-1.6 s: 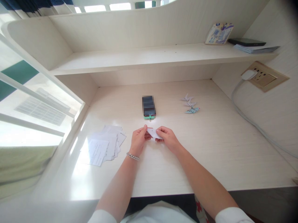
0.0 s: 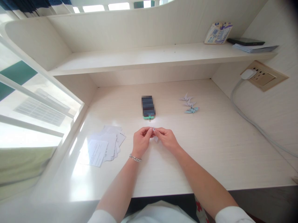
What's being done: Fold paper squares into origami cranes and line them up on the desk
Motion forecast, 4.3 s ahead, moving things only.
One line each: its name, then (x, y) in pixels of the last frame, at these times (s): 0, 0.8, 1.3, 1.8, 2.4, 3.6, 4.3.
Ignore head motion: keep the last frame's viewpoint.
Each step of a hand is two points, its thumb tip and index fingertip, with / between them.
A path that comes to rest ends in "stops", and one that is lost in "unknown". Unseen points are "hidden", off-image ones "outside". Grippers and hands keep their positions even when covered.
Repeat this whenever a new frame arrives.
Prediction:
folded white paper: (155, 135) (156, 135) (163, 129) (162, 132) (156, 130) (154, 134) (155, 135)
left hand: (153, 130)/(154, 129) (155, 132)/(156, 131) (158, 135)/(158, 137) (161, 137)/(160, 139) (154, 131)/(153, 132) stops
right hand: (155, 132)/(151, 130) (157, 130)/(155, 131) (169, 122)/(167, 123) (166, 124)/(164, 125) (157, 129)/(156, 132) (156, 131)/(154, 134) (155, 132)/(155, 134)

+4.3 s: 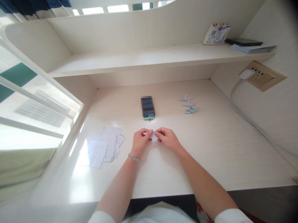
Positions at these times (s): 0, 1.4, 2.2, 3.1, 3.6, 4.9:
left hand: (153, 132)/(153, 133) (154, 134)/(154, 131) stops

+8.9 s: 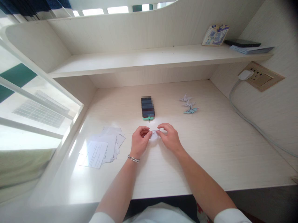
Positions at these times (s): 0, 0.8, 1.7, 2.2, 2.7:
left hand: (152, 133)/(149, 130) (152, 133)/(151, 129) (154, 137)/(155, 136) stops
right hand: (159, 131)/(158, 129) (155, 134)/(153, 133) (157, 138)/(155, 136) (156, 135)/(155, 135) (157, 135)/(155, 135)

